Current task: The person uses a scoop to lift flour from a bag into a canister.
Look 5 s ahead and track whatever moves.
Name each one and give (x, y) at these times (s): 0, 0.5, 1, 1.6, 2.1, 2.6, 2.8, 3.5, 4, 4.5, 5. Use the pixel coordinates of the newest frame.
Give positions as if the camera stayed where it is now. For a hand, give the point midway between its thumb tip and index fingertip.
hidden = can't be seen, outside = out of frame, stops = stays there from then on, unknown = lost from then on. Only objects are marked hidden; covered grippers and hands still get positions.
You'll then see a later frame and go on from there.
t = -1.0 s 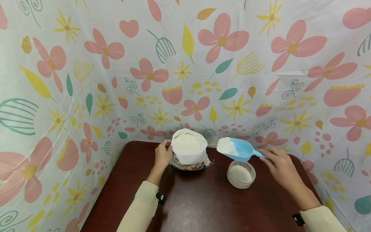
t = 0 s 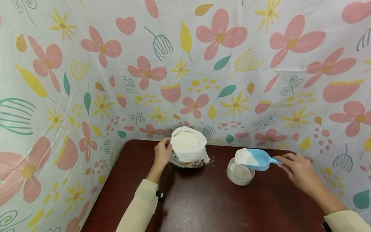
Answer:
right hand: (282, 163) (283, 164) (280, 164) (277, 162) (275, 161) (275, 161) (275, 160) (273, 157) (269, 156) (267, 155) (266, 153)

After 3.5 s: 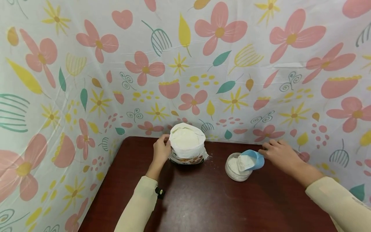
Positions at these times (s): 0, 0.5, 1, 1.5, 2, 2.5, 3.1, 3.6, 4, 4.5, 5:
blue plastic scoop: (252, 160) (250, 158) (249, 158) (248, 157) (251, 157) (252, 154) (253, 157) (250, 158) (247, 154) (237, 145) (227, 136)
right hand: (271, 153) (267, 152) (266, 151) (264, 149) (268, 149) (272, 149) (279, 159) (276, 165) (272, 162) (262, 152) (253, 140)

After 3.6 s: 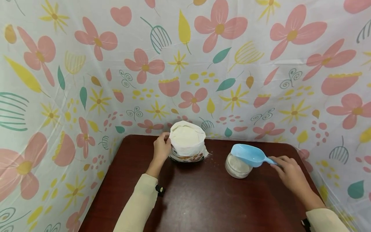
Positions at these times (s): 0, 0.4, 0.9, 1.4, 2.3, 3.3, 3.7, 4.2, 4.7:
blue plastic scoop: (250, 155) (247, 152) (237, 143) (227, 134) (212, 129) (205, 129) (202, 130) (200, 132) (198, 132)
right hand: (276, 162) (272, 160) (263, 150) (253, 138) (231, 125) (218, 117) (217, 121) (216, 122) (214, 124)

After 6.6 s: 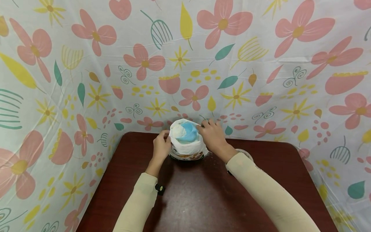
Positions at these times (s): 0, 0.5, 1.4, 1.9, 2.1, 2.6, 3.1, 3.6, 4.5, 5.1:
blue plastic scoop: (188, 131) (189, 131) (195, 130) (199, 129) (201, 129) (204, 130) (211, 130) (222, 131) (247, 141) (257, 151)
right hand: (204, 130) (206, 130) (215, 130) (222, 131) (223, 132) (227, 132) (234, 134) (248, 136) (275, 149) (284, 155)

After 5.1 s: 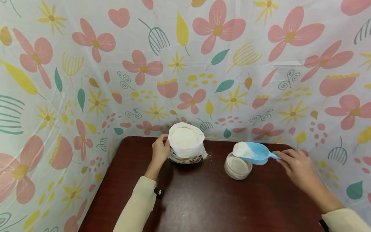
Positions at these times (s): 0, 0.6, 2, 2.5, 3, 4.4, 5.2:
blue plastic scoop: (254, 153) (258, 158) (257, 158) (257, 157) (256, 157) (251, 153) (245, 150)
right hand: (281, 156) (282, 158) (276, 152) (273, 150) (271, 148) (276, 150) (271, 156)

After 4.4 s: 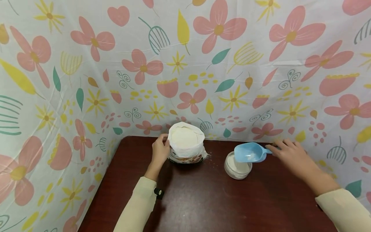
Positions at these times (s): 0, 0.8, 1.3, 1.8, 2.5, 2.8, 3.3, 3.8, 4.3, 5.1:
blue plastic scoop: (252, 153) (246, 150) (235, 140) (218, 129) (209, 128) (205, 128) (203, 130) (200, 133) (198, 134) (192, 137)
right hand: (276, 150) (272, 155) (262, 144) (245, 129) (228, 123) (223, 121) (217, 120) (215, 124) (211, 126) (203, 129)

